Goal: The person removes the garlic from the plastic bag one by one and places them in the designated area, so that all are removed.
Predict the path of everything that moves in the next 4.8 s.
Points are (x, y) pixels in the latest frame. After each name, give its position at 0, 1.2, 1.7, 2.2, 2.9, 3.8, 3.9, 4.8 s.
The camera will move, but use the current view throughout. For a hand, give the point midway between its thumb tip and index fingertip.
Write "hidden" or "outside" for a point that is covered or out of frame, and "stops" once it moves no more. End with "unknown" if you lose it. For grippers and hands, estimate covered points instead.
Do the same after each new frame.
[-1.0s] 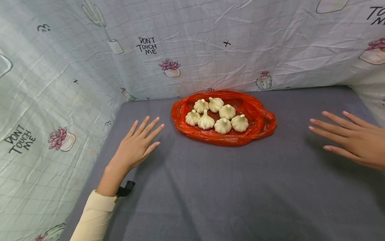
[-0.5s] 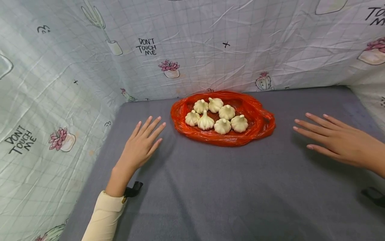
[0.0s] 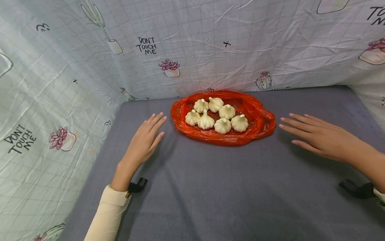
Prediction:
left hand: (163, 126) (165, 118) (167, 115) (169, 113) (176, 112) (185, 108) (186, 107) (189, 108)
right hand: (285, 136) (267, 121) (262, 115) (256, 116) (254, 122) (261, 121) (263, 120) (252, 126)

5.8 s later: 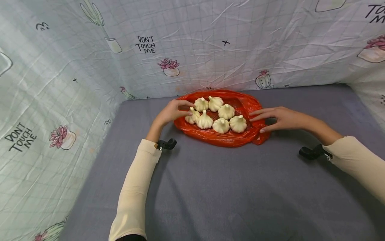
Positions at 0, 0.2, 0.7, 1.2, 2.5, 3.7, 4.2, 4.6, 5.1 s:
white garlic bulb: (192, 116) (192, 116) (192, 118) (193, 118) (186, 114) (165, 113) (157, 113) (153, 113) (152, 111)
left hand: (193, 110) (193, 111) (193, 113) (193, 113) (183, 110) (162, 107) (155, 105) (150, 107) (149, 104)

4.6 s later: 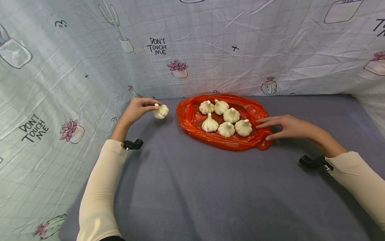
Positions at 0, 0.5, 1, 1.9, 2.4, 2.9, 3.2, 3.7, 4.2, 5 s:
left hand: (158, 106) (157, 104) (157, 103) (155, 105) (155, 104) (161, 97) (172, 99) (188, 105) (196, 109) (207, 115)

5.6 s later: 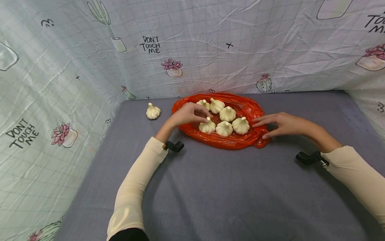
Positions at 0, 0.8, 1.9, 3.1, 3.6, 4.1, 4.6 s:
white garlic bulb: (207, 126) (207, 126) (204, 122) (194, 121) (189, 120) (184, 120) (179, 118)
left hand: (209, 119) (212, 125) (203, 118) (193, 114) (189, 113) (183, 113) (178, 111)

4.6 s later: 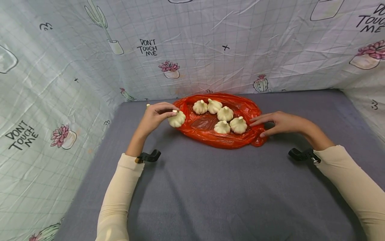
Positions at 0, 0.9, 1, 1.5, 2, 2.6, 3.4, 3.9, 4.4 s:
white garlic bulb: (177, 118) (168, 115) (167, 115) (162, 114) (161, 112) (161, 112) (159, 113) (158, 113) (154, 112)
left hand: (176, 112) (166, 108) (165, 108) (159, 106) (158, 105) (159, 104) (156, 105) (153, 105) (150, 104)

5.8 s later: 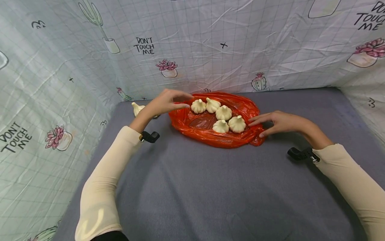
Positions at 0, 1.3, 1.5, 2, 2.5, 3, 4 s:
white garlic bulb: (221, 127) (221, 127) (221, 127) (218, 128) (213, 124) (210, 120) (207, 119)
left hand: (190, 103) (222, 126) (221, 126) (221, 128) (216, 124) (215, 118) (211, 117)

